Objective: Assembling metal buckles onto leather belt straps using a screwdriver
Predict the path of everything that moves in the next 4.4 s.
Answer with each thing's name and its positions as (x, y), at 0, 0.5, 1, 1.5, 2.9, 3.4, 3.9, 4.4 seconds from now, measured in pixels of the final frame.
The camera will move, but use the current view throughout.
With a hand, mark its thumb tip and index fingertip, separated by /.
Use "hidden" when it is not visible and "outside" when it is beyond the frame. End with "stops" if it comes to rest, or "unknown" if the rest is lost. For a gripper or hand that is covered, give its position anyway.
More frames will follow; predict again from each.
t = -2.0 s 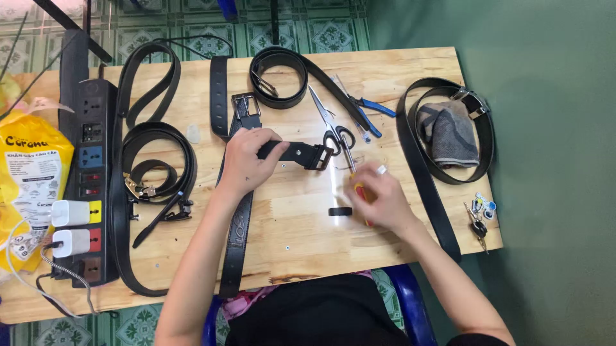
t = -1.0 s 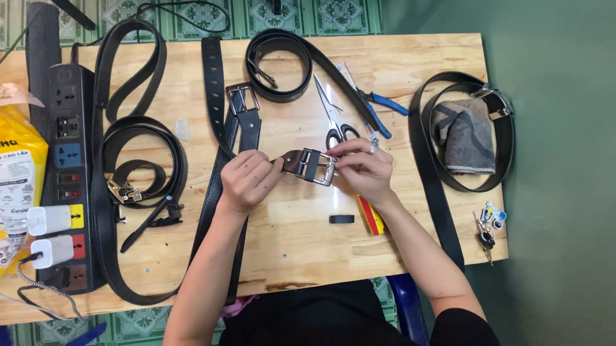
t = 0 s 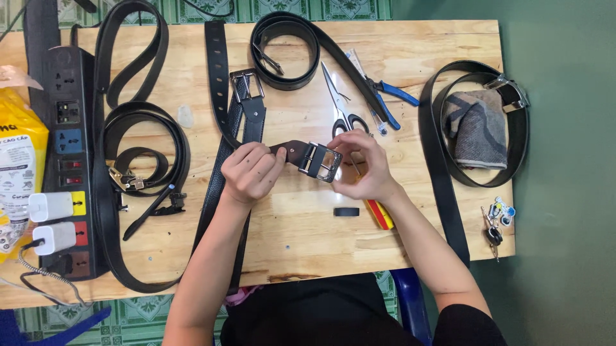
short punched strap with pin buckle: (265, 154) (268, 157) (252, 152) (251, 148) (265, 111) (258, 103) (259, 110) (256, 111)
left hand: (281, 148)/(282, 155) (289, 145)/(286, 144) (256, 124)/(246, 99) (259, 127)/(262, 128) (277, 152)/(302, 139) (258, 133)/(259, 108) (250, 135)/(252, 111) (190, 180)/(189, 159)
right hand: (325, 177)/(340, 138) (319, 178)/(335, 146) (321, 180)/(330, 159) (322, 176)/(325, 149) (320, 192)/(322, 160) (315, 185)/(325, 156) (308, 188)/(317, 157) (304, 191)/(313, 159)

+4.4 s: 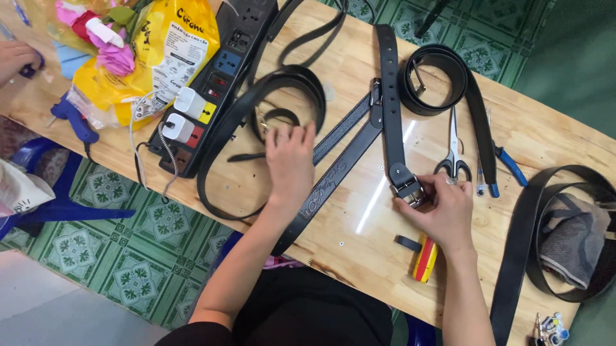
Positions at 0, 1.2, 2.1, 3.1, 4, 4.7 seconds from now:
coiled black belt with gold buckle: (284, 108) (308, 132) (308, 132) (333, 148) (281, 118) (267, 119)
black pen: (246, 157) (282, 184) (272, 178) (250, 187) stops
left hand: (301, 142)/(313, 125) (280, 183)/(278, 168) (260, 183)/(266, 176) (330, 183)/(335, 181) (324, 169)/(326, 160) (399, 206)/(403, 215)
right hand: (393, 204)/(418, 180) (393, 202)/(417, 179) (393, 201)/(415, 178) (395, 204)/(417, 180) (481, 213)/(487, 214) (512, 341)/(531, 338)

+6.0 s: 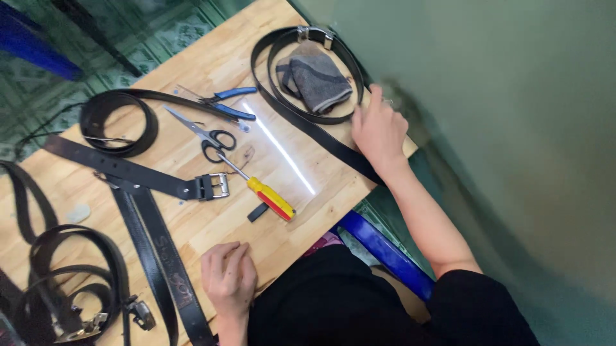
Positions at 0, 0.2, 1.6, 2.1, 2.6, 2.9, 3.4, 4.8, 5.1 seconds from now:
black belt with ornate silver ratchet buckle: (284, 101) (286, 101) (241, 133) (242, 145) (229, 133) (228, 130) (236, 123) (204, 118) (197, 117)
left hand: (240, 247)/(246, 245) (242, 248)/(247, 246) (158, 182)/(167, 170) (220, 170)/(219, 167) (194, 152)/(196, 149) (197, 153)/(199, 148) (183, 155)/(190, 148) (197, 186)/(181, 132) (204, 182)/(166, 143)
right hand: (360, 109)/(371, 91) (350, 102)/(358, 88) (251, 155)/(244, 157) (251, 190)/(260, 158) (185, 162)/(220, 160) (187, 154)/(188, 138) (187, 171)/(196, 158) (215, 173)/(211, 187) (202, 175)/(207, 175)

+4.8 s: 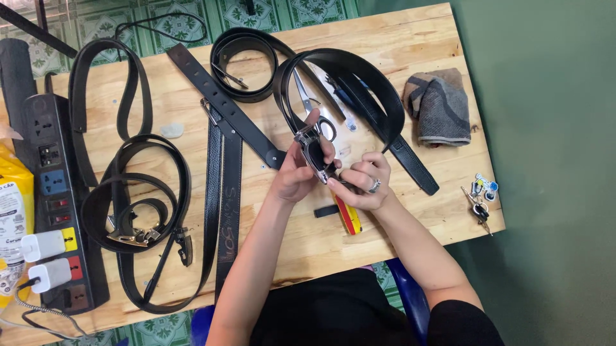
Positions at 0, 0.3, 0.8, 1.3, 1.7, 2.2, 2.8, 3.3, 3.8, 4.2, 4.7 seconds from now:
black belt with ornate silver ratchet buckle: (339, 108) (333, 104) (322, 108) (320, 112) (319, 114) (319, 113) (317, 114) (306, 112) (299, 111) stops
left hand: (313, 176)/(316, 112) (315, 171)/(299, 117) (316, 180)/(295, 126) (315, 181)/(291, 127) (315, 182)/(291, 128) (315, 182)/(293, 128) (317, 183)/(289, 132) (330, 165)/(311, 138) (320, 165)/(294, 158) (320, 166)/(296, 162) (320, 167)/(299, 165)
right hand: (337, 172)/(328, 185) (328, 171)/(333, 172) (329, 169)/(332, 180) (332, 171)/(331, 181) (336, 170)/(332, 180) (335, 172)/(333, 180) (334, 169)/(333, 177) (336, 151)/(344, 153) (332, 153)/(349, 137) (333, 157)/(354, 143) (331, 156)/(351, 148)

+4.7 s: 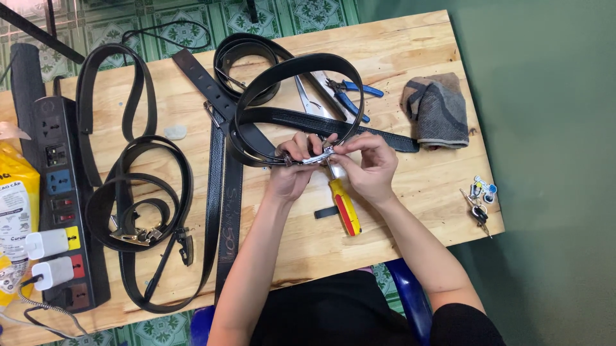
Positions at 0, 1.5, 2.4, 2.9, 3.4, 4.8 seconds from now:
left hand: (320, 167)/(299, 164) (290, 163)/(301, 143) (290, 161)/(302, 134) (292, 163)/(306, 134) stops
right hand: (330, 155)/(350, 148) (323, 160)/(312, 163) (321, 165)/(323, 166) (329, 163)/(333, 173) (328, 170)/(324, 175) (322, 165)/(329, 174)

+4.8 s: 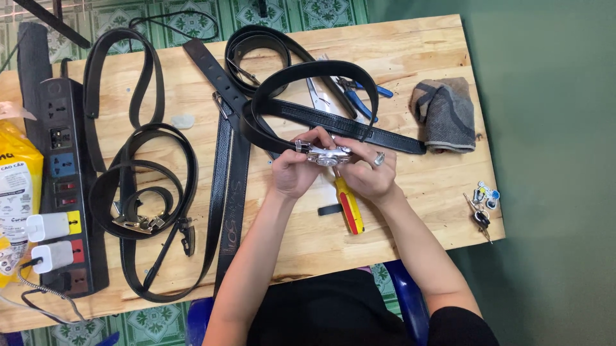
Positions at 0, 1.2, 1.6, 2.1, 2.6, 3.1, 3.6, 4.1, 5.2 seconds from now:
black belt with ornate silver ratchet buckle: (312, 111) (313, 111) (317, 106) (316, 105) (345, 95) (339, 101) (334, 102) (333, 111) (338, 136)
left hand: (306, 158)/(319, 129) (309, 153)/(319, 125) (332, 147)/(324, 121) (343, 156)/(334, 135) (324, 140)/(324, 112) (333, 165)/(327, 114) (322, 166)/(313, 134) (329, 171)/(322, 134) (333, 167)/(323, 129)
right hand: (333, 160)/(339, 170) (336, 156)/(339, 167) (336, 146)/(350, 137) (341, 153)/(341, 138) (340, 152)/(343, 138) (350, 144)/(346, 148) (353, 147)/(341, 148) (353, 150)/(346, 151) (339, 157)/(348, 161)

